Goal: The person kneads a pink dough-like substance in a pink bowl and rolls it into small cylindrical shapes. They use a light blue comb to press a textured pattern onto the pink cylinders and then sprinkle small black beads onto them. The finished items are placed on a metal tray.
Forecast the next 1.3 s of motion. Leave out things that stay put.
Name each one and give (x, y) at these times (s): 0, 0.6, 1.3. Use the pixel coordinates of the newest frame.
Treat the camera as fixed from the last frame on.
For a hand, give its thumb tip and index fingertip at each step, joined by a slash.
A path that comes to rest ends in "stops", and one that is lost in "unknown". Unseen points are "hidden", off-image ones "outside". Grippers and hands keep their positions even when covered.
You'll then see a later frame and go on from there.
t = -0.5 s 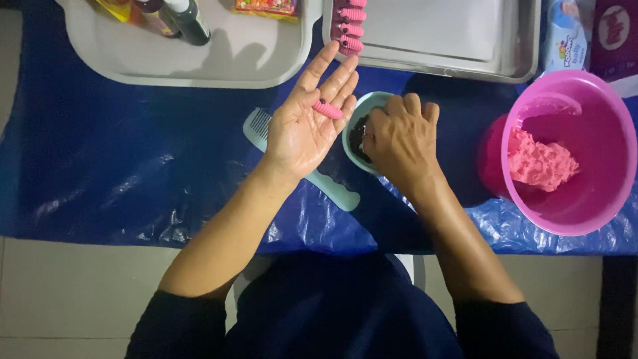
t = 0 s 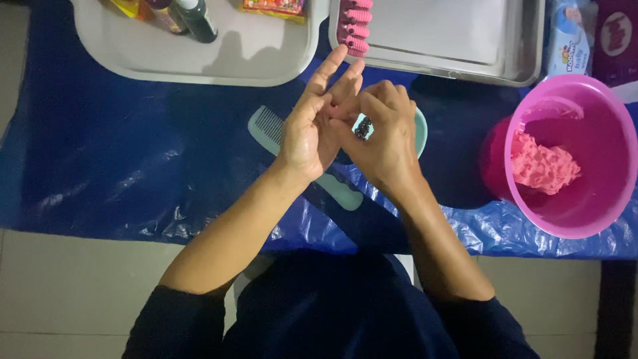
left hand: (330, 93)/(339, 52) (333, 101)/(354, 53) (317, 90)/(323, 37)
right hand: (335, 121)/(342, 117) (335, 117)/(346, 111) (327, 110)/(326, 97)

